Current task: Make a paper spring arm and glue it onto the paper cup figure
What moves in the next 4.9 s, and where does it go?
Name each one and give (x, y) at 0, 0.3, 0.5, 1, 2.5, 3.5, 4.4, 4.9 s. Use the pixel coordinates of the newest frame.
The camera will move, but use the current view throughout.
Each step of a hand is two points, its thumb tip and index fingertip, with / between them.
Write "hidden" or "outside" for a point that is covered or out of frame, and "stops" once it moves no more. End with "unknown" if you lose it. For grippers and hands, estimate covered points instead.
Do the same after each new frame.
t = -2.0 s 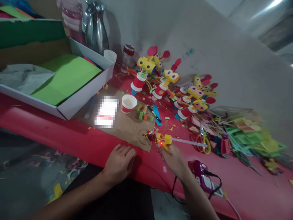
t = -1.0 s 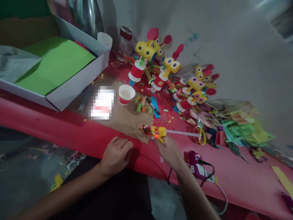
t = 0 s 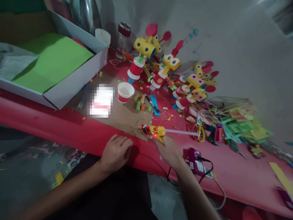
yellow hot glue gun: (157, 131) (158, 132) (159, 130) (158, 129) (170, 133) (159, 133) stops
right hand: (152, 133)/(151, 136) (152, 134)/(151, 134) (154, 132)/(154, 135) (153, 131)/(153, 133) (166, 135)/(161, 134) (158, 136)/(156, 140) (158, 136)/(158, 140) (159, 137)/(159, 142)

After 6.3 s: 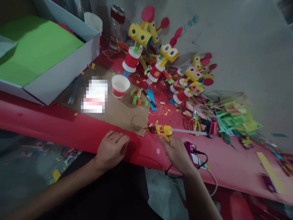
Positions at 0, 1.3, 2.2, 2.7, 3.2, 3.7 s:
yellow hot glue gun: (163, 130) (155, 121) (154, 120) (155, 116) stops
left hand: (127, 139)/(129, 140) (127, 139)/(128, 141) (126, 139)/(128, 142) (126, 139)/(129, 141) (126, 138)/(129, 140) (116, 108)/(113, 94)
right hand: (162, 133)/(162, 139) (154, 123)/(151, 127) (152, 122)/(151, 124) (153, 119)/(152, 122) (154, 118)/(153, 119) (155, 117)/(154, 119)

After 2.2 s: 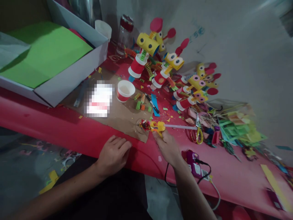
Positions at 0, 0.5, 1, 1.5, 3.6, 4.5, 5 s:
yellow hot glue gun: (157, 126) (158, 123) (158, 122) (159, 121) (162, 121) (162, 121) (177, 131)
red and white paper cup: (125, 91) (125, 91) (125, 91) (125, 91) (115, 89) (108, 115) (111, 118)
left hand: (129, 144)/(130, 147) (128, 145)/(131, 146) (128, 144)/(131, 146) (122, 113)/(120, 100) (120, 82)/(115, 77) (114, 120)/(104, 103) (116, 123)/(106, 105)
right hand: (155, 129)/(154, 130) (157, 125)/(155, 128) (158, 125)/(156, 125) (158, 123)/(157, 125) (162, 123)/(161, 125) (163, 124)/(161, 126) (176, 130)/(177, 132)

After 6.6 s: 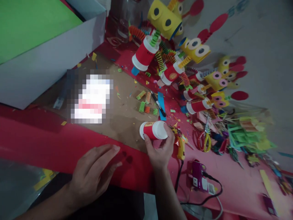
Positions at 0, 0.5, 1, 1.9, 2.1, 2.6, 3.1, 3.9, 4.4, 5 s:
red and white paper cup: (153, 130) (153, 131) (161, 137) (157, 141) (157, 142) (156, 146) (155, 150) (143, 133) (138, 134) (147, 141)
left hand: (114, 159)/(119, 148) (115, 158)/(120, 145) (139, 143)/(144, 121) (156, 144)/(169, 120) (166, 144)/(177, 133) (163, 141)/(169, 132) (172, 146)/(178, 129) (136, 108)/(144, 109) (131, 116)/(144, 120) (149, 159)/(151, 130)
right hand: (147, 134)/(166, 123) (147, 134)/(165, 124) (184, 154)/(194, 143) (169, 158)/(175, 151) (169, 158)/(175, 151) (168, 157)/(171, 151) (167, 156)/(167, 151) (147, 159)/(179, 141) (141, 154)/(151, 138) (152, 156)/(155, 146)

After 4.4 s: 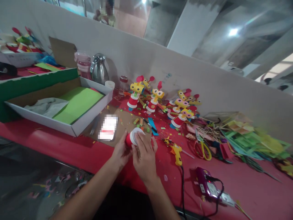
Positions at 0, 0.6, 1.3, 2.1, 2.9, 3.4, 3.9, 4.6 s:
red and white paper cup: (135, 137) (141, 143) (137, 139) (140, 141) (138, 135) stops
left hand: (130, 130)/(138, 132) (144, 153)/(143, 137) (136, 145)/(138, 132) (140, 145)/(136, 132) (141, 136)/(135, 121) (135, 123)/(141, 123) (136, 124)/(140, 124) (134, 126)/(137, 122)
right hand: (136, 145)/(137, 132) (145, 150)/(142, 139) (139, 142)/(136, 132) (145, 142)/(146, 133) (152, 140)/(152, 135) (153, 127)/(148, 125) (150, 131)/(146, 127) (159, 127)/(157, 123)

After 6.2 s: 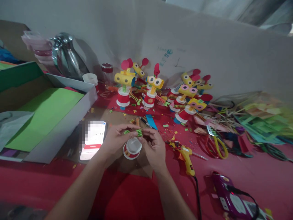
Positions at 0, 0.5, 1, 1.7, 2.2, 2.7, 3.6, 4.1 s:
red and white paper cup: (132, 149) (132, 149) (132, 149) (133, 147) (133, 144) (133, 141) stops
green paper spring: (139, 133) (134, 143) (137, 146) (130, 153) (127, 149) (130, 146) (133, 144) (133, 142)
left hand: (139, 131)/(140, 126) (133, 143)/(136, 134) (135, 146)/(139, 133) (136, 152)/(133, 134) (138, 149)/(131, 137) (139, 148)/(131, 135) (138, 156)/(123, 135) (139, 154)/(128, 131)
right hand: (141, 135)/(144, 129) (155, 131)/(152, 128) (150, 133)/(147, 131) (133, 148)/(131, 139) (144, 148)/(131, 146) (137, 141)/(133, 136) (151, 152)/(149, 146) (140, 146)/(139, 136)

